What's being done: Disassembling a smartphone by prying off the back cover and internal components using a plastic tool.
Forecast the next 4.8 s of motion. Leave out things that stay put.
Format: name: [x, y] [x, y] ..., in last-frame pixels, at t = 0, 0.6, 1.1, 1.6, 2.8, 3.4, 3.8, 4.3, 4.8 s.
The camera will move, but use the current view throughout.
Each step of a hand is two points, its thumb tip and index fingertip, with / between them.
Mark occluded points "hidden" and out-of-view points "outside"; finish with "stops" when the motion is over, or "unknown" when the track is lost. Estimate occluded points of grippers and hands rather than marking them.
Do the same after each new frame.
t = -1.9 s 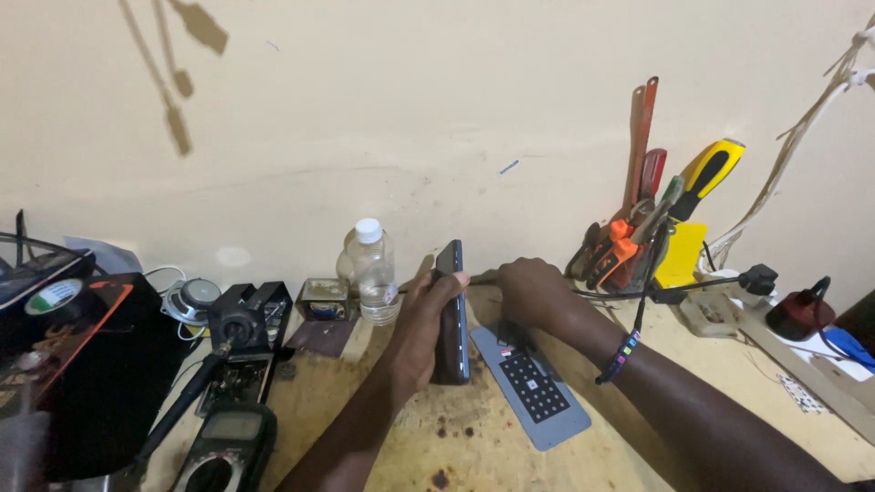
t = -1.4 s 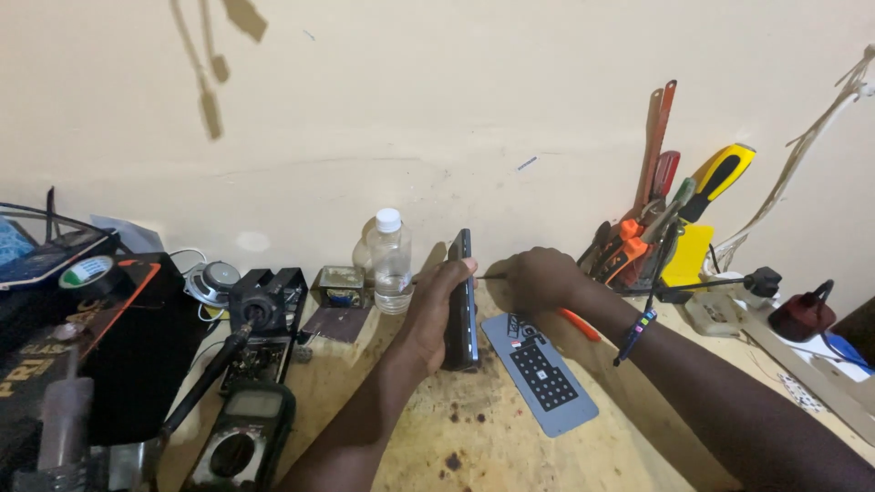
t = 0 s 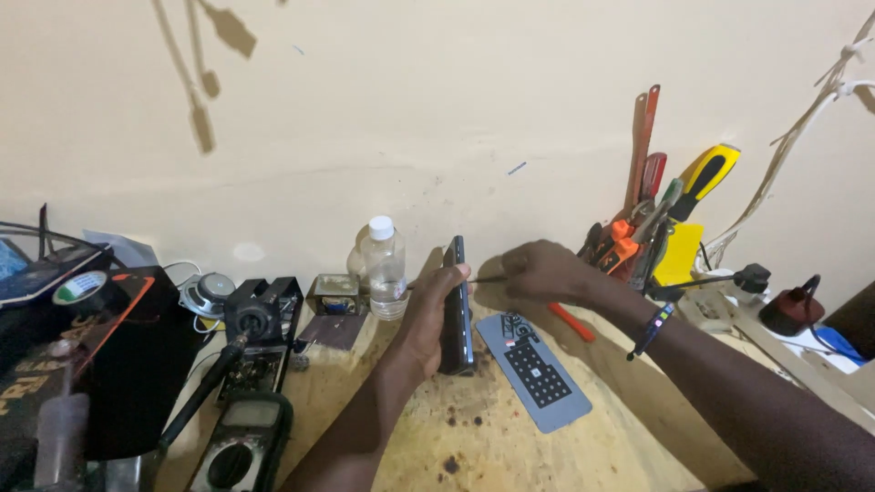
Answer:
black smartphone: [457, 306] [474, 276] [477, 288] [453, 299] [484, 304] [460, 306] [470, 314] [473, 318] [477, 324]
thin plastic pry card: hidden [245, 271] [372, 255] [489, 241] hidden [502, 253] hidden hidden hidden
left hand: [472, 269]/[467, 276] [492, 275]/[471, 263] [490, 279]/[487, 297] [466, 267]/[468, 279] [518, 302]/[457, 244] [442, 261]/[491, 262] [451, 261]/[505, 258] [459, 271]/[507, 266] [468, 277]/[504, 286]
right hand: [504, 291]/[497, 269] [271, 279]/[269, 265] [237, 302]/[225, 294] [496, 246]/[481, 239] [514, 262]/[492, 246] [502, 267]/[494, 240] [490, 295]/[487, 243] [493, 303]/[492, 263] [497, 304]/[498, 266]

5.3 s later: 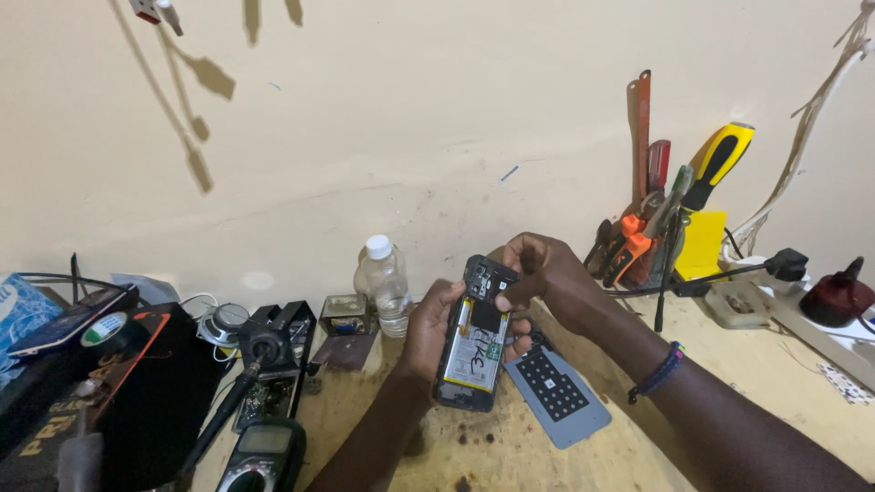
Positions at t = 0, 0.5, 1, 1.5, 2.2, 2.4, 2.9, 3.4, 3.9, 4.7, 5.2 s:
black smartphone: [476, 333] [479, 335] [479, 326] [468, 317] [422, 287] [432, 290] [470, 278] [503, 304] [509, 259] [454, 294] [455, 297]
left hand: [465, 286]/[501, 291] [469, 285]/[500, 291] [464, 282]/[505, 284] [450, 269]/[498, 269] [363, 251]/[426, 223] [378, 253]/[439, 231] [481, 294]/[457, 235] [531, 347]/[501, 262] [432, 265]/[406, 258] [479, 282]/[441, 269] [486, 272]/[450, 274]
right hand: [499, 304]/[500, 268] [502, 307]/[507, 272] [492, 299]/[492, 258] [496, 271]/[498, 240] [465, 314]/[465, 313] [468, 313]/[465, 313] [496, 245]/[463, 309] [518, 290]/[490, 306] [548, 282]/[508, 249] [493, 314]/[467, 297] [495, 311]/[472, 306]

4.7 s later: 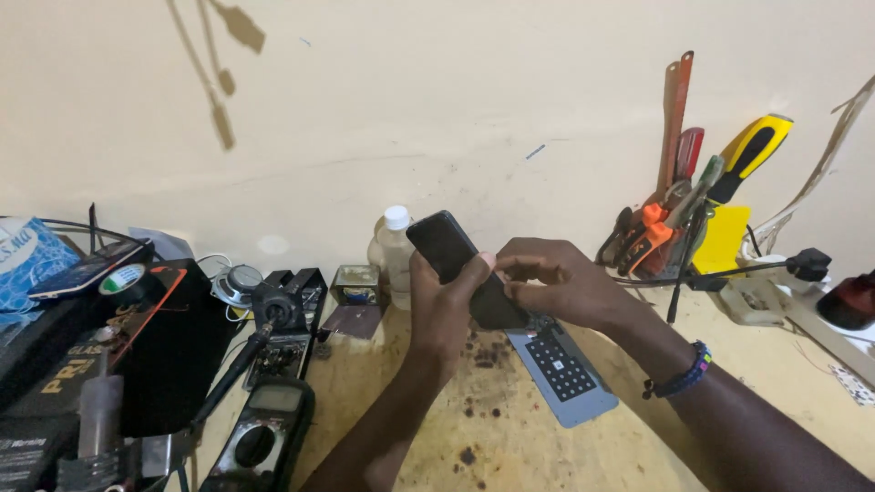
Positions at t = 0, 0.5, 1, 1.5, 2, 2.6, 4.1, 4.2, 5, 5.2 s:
left hand: [495, 259]/[455, 244] [504, 249]/[465, 250] [494, 256]/[458, 254] [519, 256]/[479, 243] [519, 260]/[482, 253] [500, 264]/[480, 259] [424, 243]/[477, 251] [424, 242]/[475, 245] [406, 234]/[461, 235] [405, 238]/[461, 236]
right hand: [506, 293]/[480, 275] [507, 291]/[484, 285] [501, 288]/[486, 279] [493, 288]/[485, 282] [490, 279]/[492, 287] [492, 286]/[484, 291] [467, 316]/[475, 282] [472, 317]/[480, 281] [464, 320]/[489, 275] [461, 318]/[486, 273]

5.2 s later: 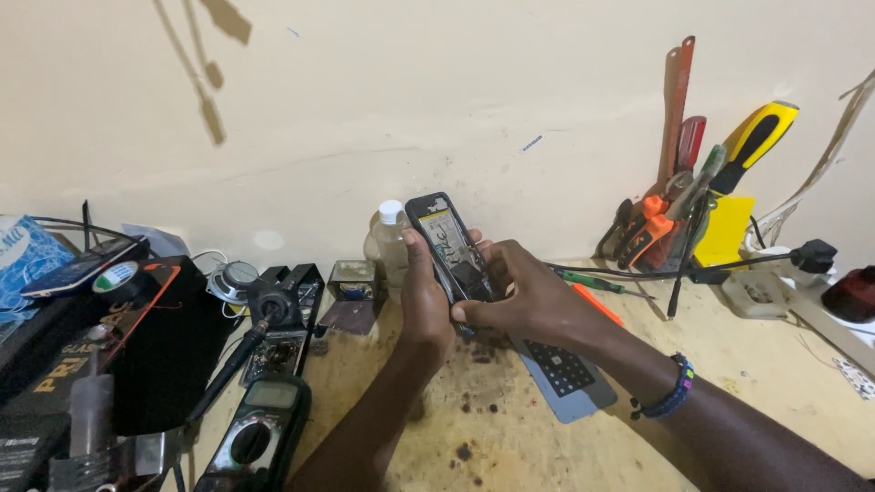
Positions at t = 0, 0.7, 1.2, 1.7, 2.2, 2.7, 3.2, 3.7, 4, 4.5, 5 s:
black smartphone: [453, 257] [466, 272] [495, 289] [493, 289] [485, 277] [437, 246] [439, 244] [441, 246] [443, 249] [453, 241] [445, 248]
thin plastic pry card: hidden [510, 248] [516, 238] [522, 227] [529, 216] hidden hidden hidden hidden hidden hidden
left hand: [402, 233]/[460, 230] [423, 226]/[479, 236] [468, 237]/[525, 265] [482, 237]/[527, 270] [472, 226]/[513, 246] [425, 213]/[451, 209] [431, 213]/[454, 210] [432, 215]/[452, 212] [418, 210]/[456, 214] [448, 213]/[442, 200] [430, 216]/[442, 201]
right hand: [459, 314]/[485, 268] [487, 256]/[501, 243] [527, 226]/[517, 213] [530, 221]/[516, 210] [517, 226]/[517, 200] [443, 325]/[477, 232] [454, 320]/[476, 238] [459, 318]/[476, 239] [461, 321]/[465, 266] [474, 301]/[463, 261] [475, 303]/[461, 260]

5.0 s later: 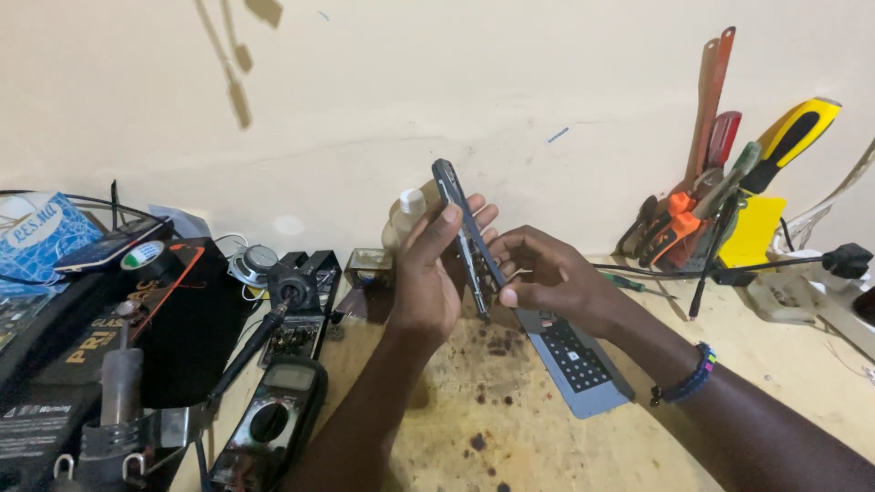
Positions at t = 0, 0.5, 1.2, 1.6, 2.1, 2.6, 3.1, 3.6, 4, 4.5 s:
black smartphone: [466, 239] [465, 244] [490, 251] [499, 258] [500, 261] [500, 261] [499, 266] [461, 242] [454, 238] [455, 234]
left hand: [453, 206]/[464, 192] [456, 215]/[465, 192] [511, 239]/[480, 202] [511, 240]/[493, 211] [506, 240]/[494, 214] [508, 243]/[497, 217] [502, 238]/[505, 222] [453, 217]/[470, 193] [438, 212]/[458, 189] [439, 215]/[461, 192]
right hand: [495, 296]/[482, 252] [496, 306]/[482, 257] [494, 272]/[495, 281] [498, 277]/[501, 287] [510, 275]/[509, 287] [511, 253]/[501, 260] [509, 248]/[501, 255] [476, 305]/[492, 255] [493, 286]/[506, 229] [470, 298]/[493, 237]

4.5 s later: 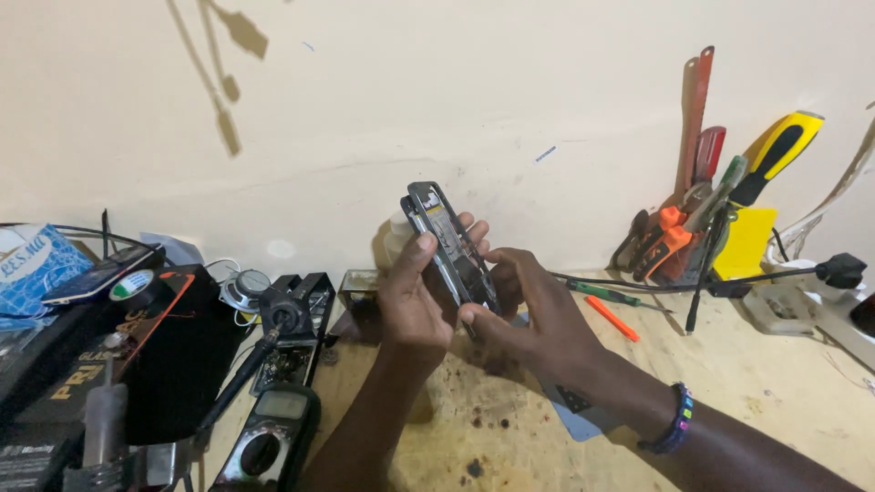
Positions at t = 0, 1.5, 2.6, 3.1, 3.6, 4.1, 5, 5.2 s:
black smartphone: [448, 254] [439, 256] [493, 270] [516, 299] [504, 299] [501, 301] [486, 288] [487, 288]
metal tweezers: hidden hidden hidden [703, 215] [712, 216] [719, 202] [590, 256] [588, 249]
left hand: [431, 237]/[454, 212] [410, 228]/[439, 207] [427, 211]/[491, 217] [465, 242]/[540, 268] [457, 249]/[521, 268] [460, 254]/[517, 264] [459, 244]/[527, 243] [461, 239]/[526, 238]
right hand: [465, 319]/[487, 256] [479, 307]/[499, 251] [639, 253]/[658, 257] [724, 227]/[727, 214] [737, 223]/[736, 235] [745, 158]/[755, 157] [591, 263]/[597, 192] [588, 256]/[605, 189]

